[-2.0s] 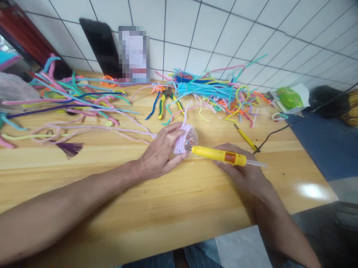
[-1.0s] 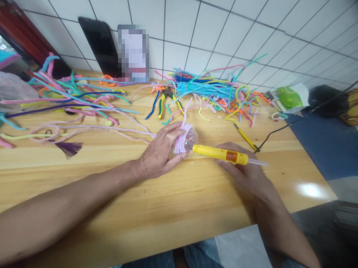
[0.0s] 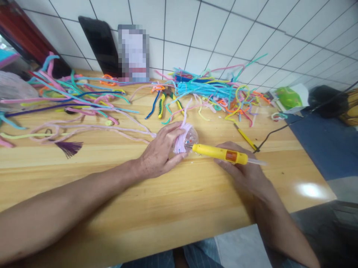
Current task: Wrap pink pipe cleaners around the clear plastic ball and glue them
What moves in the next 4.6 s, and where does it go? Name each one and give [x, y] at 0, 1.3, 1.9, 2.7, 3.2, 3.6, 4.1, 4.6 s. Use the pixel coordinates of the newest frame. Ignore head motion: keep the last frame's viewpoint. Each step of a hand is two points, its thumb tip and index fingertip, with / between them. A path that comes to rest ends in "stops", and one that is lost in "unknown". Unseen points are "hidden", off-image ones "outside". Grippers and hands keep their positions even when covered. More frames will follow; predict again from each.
yellow hot glue gun: [224, 154] [223, 156] [224, 156] [224, 156] [224, 155] [224, 156] [224, 156] [237, 159]

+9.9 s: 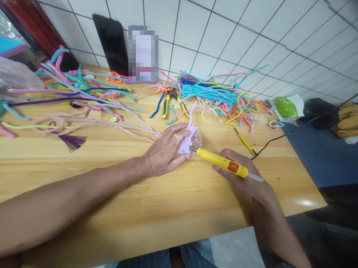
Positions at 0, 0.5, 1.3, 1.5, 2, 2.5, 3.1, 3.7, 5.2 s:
yellow hot glue gun: [225, 164] [225, 164] [222, 173] stops
right hand: [214, 165]/[222, 169] [214, 165]/[222, 169] [222, 169]/[220, 174] [222, 171]/[216, 171] stops

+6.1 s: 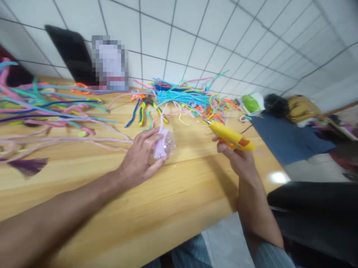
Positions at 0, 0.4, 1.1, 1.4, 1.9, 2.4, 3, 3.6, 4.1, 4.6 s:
yellow hot glue gun: [232, 138] [254, 137] [248, 142] stops
pale pink pipe cleaner: [162, 121] [167, 125] [169, 125] [177, 122] [177, 122] [187, 129] [189, 131] [189, 131] [188, 129] [183, 130]
left hand: [165, 155]/[164, 136] [167, 159]/[167, 139] [168, 160]/[171, 135] [169, 160]/[168, 133] [170, 161]/[171, 138] stops
right hand: [220, 143]/[219, 140] [245, 138]/[249, 143] [197, 147]/[196, 146] [169, 138]/[173, 135] [162, 147]/[170, 141] [164, 146]/[173, 142] [168, 144]/[175, 144] [165, 143]/[173, 143] [165, 143]/[174, 139] [166, 144]/[171, 134]

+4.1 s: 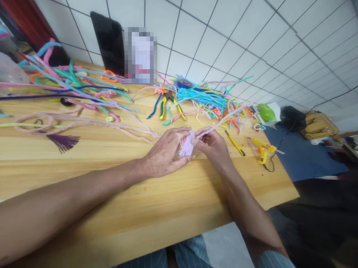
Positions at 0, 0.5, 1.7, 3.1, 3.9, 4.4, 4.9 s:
pale pink pipe cleaner: [213, 129] [206, 129] [208, 129] [202, 127] stops
left hand: [188, 156]/[195, 135] [187, 156]/[196, 135] [187, 154]/[198, 145] [188, 154]/[195, 141] [189, 157]/[196, 143] stops
right hand: [189, 139]/[195, 136] [188, 140]/[191, 131] [194, 136]/[192, 132] [194, 148]/[190, 146] [194, 147]/[192, 149] [193, 147]/[192, 147] [195, 146]/[196, 143]

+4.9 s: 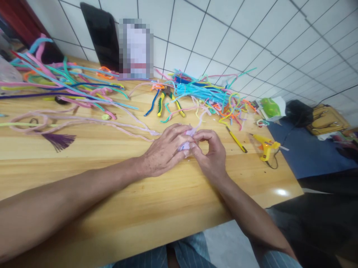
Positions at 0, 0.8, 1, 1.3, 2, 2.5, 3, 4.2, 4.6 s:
pale pink pipe cleaner: [200, 123] [208, 127] [209, 128] [206, 128] [207, 134] stops
left hand: [187, 152]/[194, 142] [188, 155]/[194, 129] [189, 154]/[191, 129] [188, 153]/[188, 126] [186, 153]/[191, 128] stops
right hand: [193, 143]/[194, 140] [188, 143]/[194, 130] [189, 143]/[193, 129] [188, 143]/[192, 128] [188, 143]/[190, 128] stops

